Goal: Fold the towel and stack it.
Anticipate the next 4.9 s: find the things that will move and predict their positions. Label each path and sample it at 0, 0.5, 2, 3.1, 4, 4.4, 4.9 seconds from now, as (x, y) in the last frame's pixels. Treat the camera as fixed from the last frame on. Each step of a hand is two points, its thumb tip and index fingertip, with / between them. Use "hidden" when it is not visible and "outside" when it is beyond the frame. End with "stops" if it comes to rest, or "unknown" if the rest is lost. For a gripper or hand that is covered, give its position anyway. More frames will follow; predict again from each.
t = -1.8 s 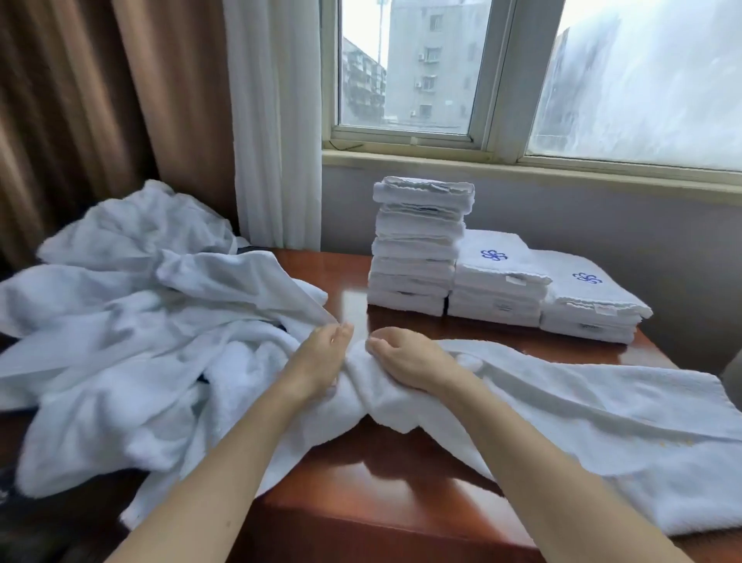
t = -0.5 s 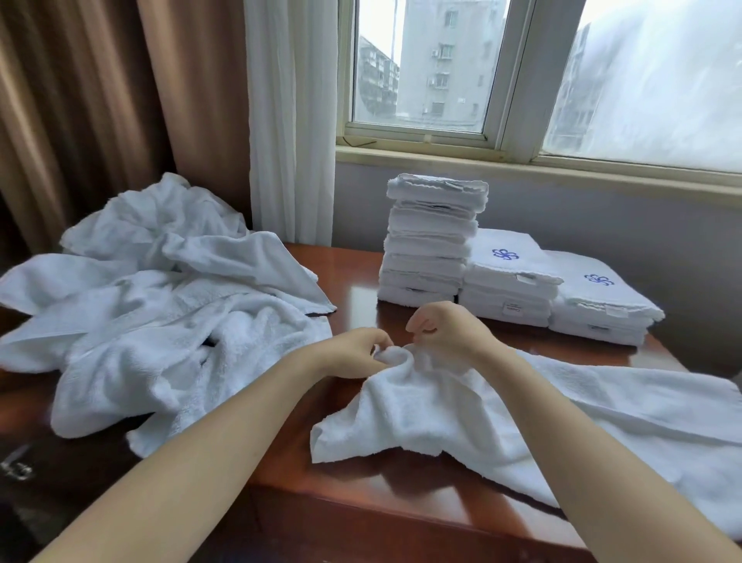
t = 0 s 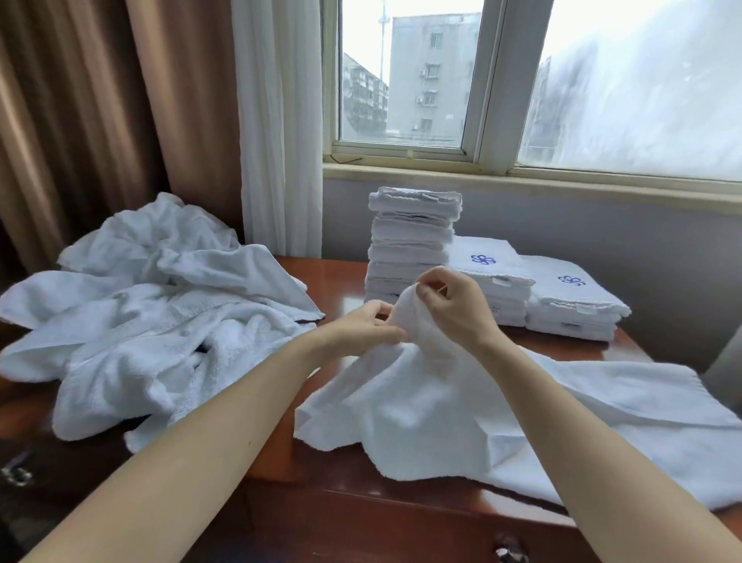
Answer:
white towel with red logo: (510, 424) (488, 403) (447, 432) (455, 395) (481, 391) (466, 405) (482, 385)
left hand: (411, 340)/(405, 329) (365, 268)/(352, 274) (301, 356)/(317, 345) (366, 371)/(372, 350) (389, 396)/(378, 337) (322, 330)/(305, 308) (295, 307)/(296, 297)
right hand: (419, 286)/(415, 287) (436, 247)/(434, 249) (397, 355)/(386, 351) (419, 375)/(430, 345) (464, 401)/(466, 348) (406, 369)/(416, 324) (373, 365)/(384, 326)

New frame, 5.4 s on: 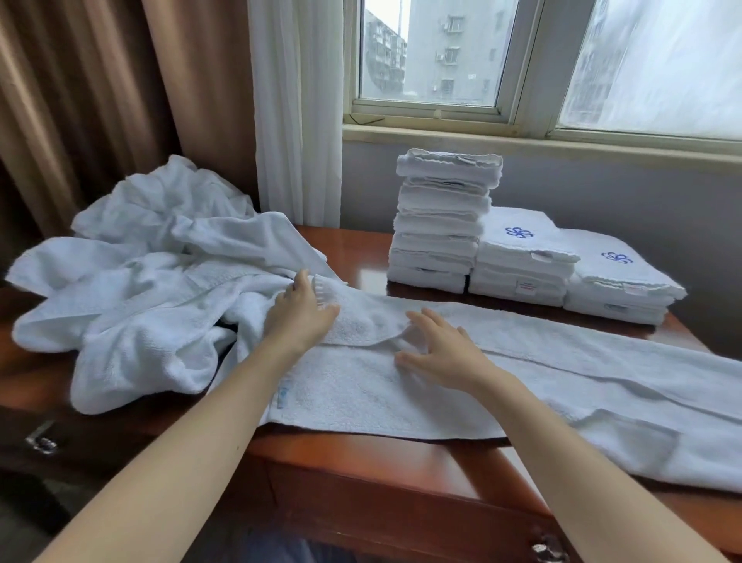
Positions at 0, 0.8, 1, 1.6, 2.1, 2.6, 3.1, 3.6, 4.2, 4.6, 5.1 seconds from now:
white towel with red logo: (516, 371) (516, 374) (520, 375) (516, 375) (488, 368) (490, 370) (515, 369) (521, 377) (538, 406) (539, 407) (474, 367)
left hand: (334, 304)/(306, 272) (311, 280)/(302, 246) (315, 286)/(288, 255) (310, 283)/(299, 275) (285, 291)/(280, 258) (307, 292)/(292, 295) (310, 290)/(288, 273) (343, 348)/(334, 342) (339, 422)/(327, 414) (318, 381)/(309, 385) (357, 278)/(341, 276)
right hand: (397, 352)/(407, 308) (394, 346)/(412, 294) (392, 352)/(412, 293) (399, 333)/(411, 309) (378, 310)/(372, 309) (370, 335)/(353, 330) (423, 335)/(419, 334) (407, 357)/(401, 346) (429, 429)/(411, 420) (407, 397)/(409, 402) (429, 286)/(432, 288)

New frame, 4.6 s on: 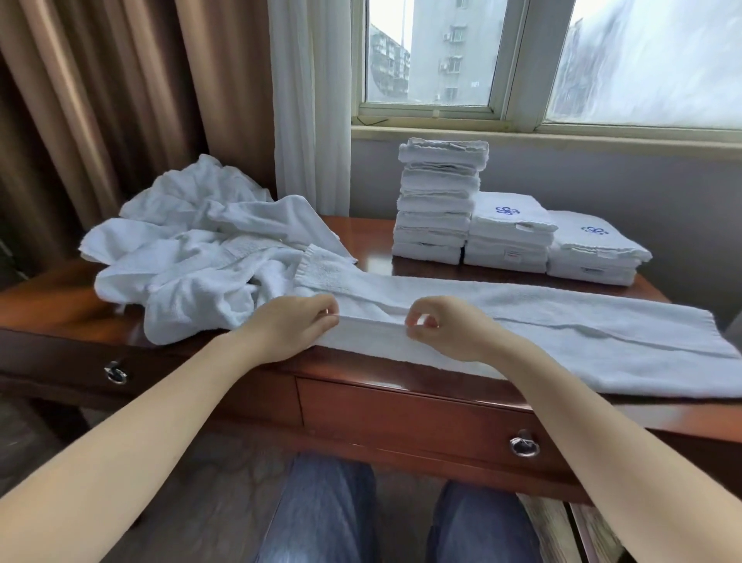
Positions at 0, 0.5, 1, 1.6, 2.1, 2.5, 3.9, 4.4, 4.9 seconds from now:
white towel with red logo: (510, 325) (462, 304) (448, 314) (471, 311) (445, 297) (455, 300) (443, 306) (483, 305) (472, 307)
left hand: (336, 317)/(329, 320) (366, 237)/(353, 238) (356, 263)/(350, 265) (432, 273)/(429, 265) (578, 282)/(563, 295) (594, 332)/(611, 322) (585, 326)/(585, 302) (467, 285)/(479, 281) (324, 271)/(310, 254)
right hand: (408, 327)/(409, 329) (425, 244)/(428, 248) (416, 268)/(426, 279) (479, 267)/(471, 264) (612, 288)/(599, 300) (645, 342)/(616, 322) (621, 322)/(635, 306) (504, 300)/(503, 278) (378, 288)/(379, 271)

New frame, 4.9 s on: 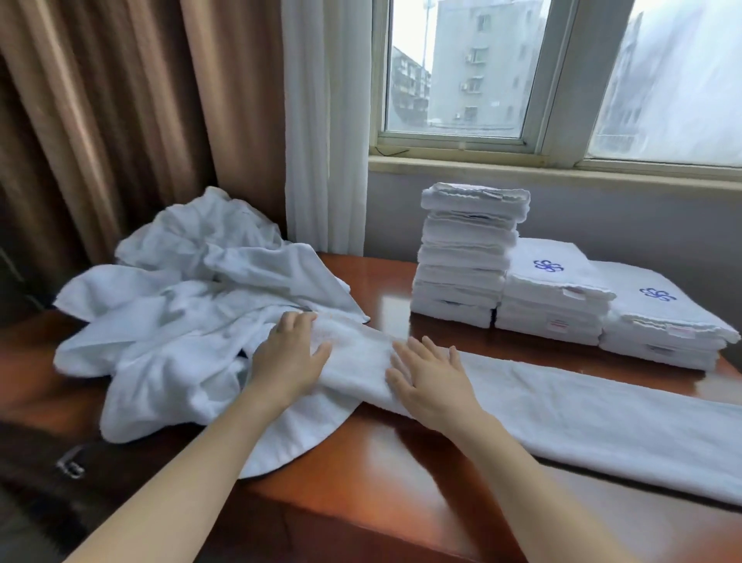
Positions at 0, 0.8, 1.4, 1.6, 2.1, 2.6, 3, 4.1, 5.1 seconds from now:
white towel with red logo: (510, 400) (538, 405) (655, 434) (645, 430) (622, 427) (567, 413) (551, 408) (502, 395) (463, 387)
left hand: (328, 341)/(313, 316) (362, 294)/(354, 309) (519, 345)/(528, 364) (477, 340)/(491, 337) (488, 375)/(485, 345) (456, 373)/(448, 338) (433, 364)/(435, 337) (649, 428)/(655, 397) (440, 274)/(468, 310)
right hand: (391, 367)/(393, 340) (380, 371)/(385, 335) (526, 371)/(512, 359) (540, 386)/(554, 340) (502, 390)/(510, 355) (471, 388)/(491, 352) (460, 379)/(465, 351) (690, 427)/(709, 417) (442, 331)/(473, 269)

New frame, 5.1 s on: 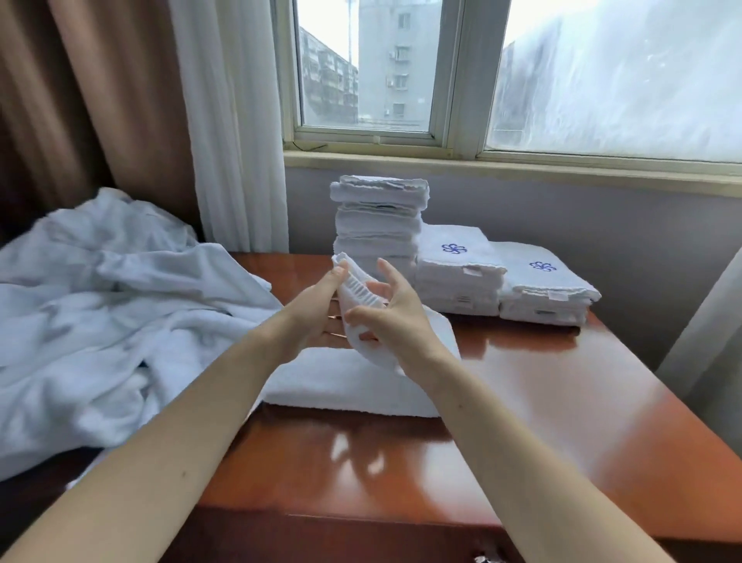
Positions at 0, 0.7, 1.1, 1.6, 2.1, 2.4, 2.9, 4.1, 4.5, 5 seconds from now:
white towel with red logo: (371, 366) (354, 366) (352, 369) (359, 369) (374, 371) (406, 388) (424, 397) (467, 293) (491, 211) (458, 233)
left hand: (344, 262)/(374, 293) (282, 332)/(287, 308) (323, 320)/(337, 306) (344, 348)/(345, 321) (361, 362)/(351, 328) (388, 380)/(375, 365) (404, 443)/(386, 364) (428, 333)/(451, 237) (471, 213)/(479, 155) (448, 229)/(450, 220)
right hand: (348, 315)/(376, 255) (371, 337)/(370, 328) (358, 345)/(368, 323) (371, 343)/(381, 316) (410, 350)/(408, 328) (445, 360)/(477, 334) (459, 394)/(455, 376) (536, 336)/(522, 243) (543, 222)/(537, 163) (489, 237)/(481, 207)

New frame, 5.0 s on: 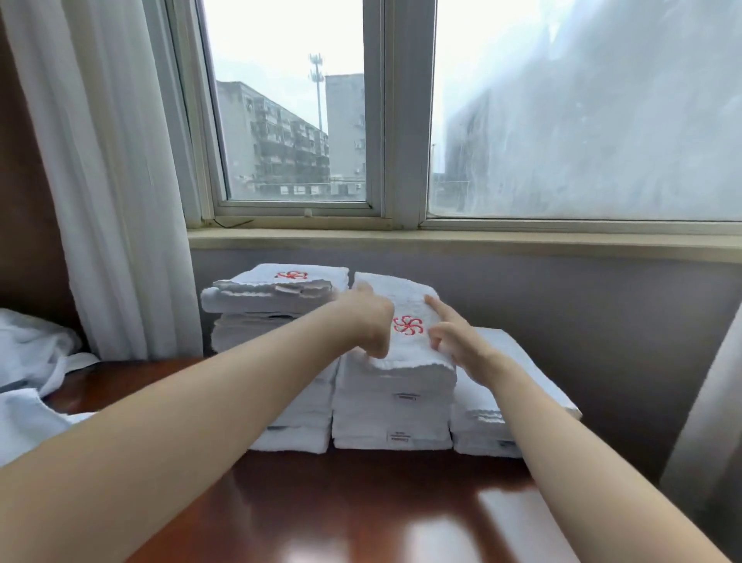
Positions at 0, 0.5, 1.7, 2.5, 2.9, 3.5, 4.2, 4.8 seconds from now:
second white towel with red logo: (29, 424) (29, 424) (29, 424) (50, 410) (87, 421) (64, 456) outside outside
left hand: (371, 340)/(377, 323) (355, 368)/(374, 360) outside outside outside outside outside outside
right hand: (430, 343)/(420, 297) (425, 350)/(427, 352) outside outside/(37, 399) outside outside outside outside

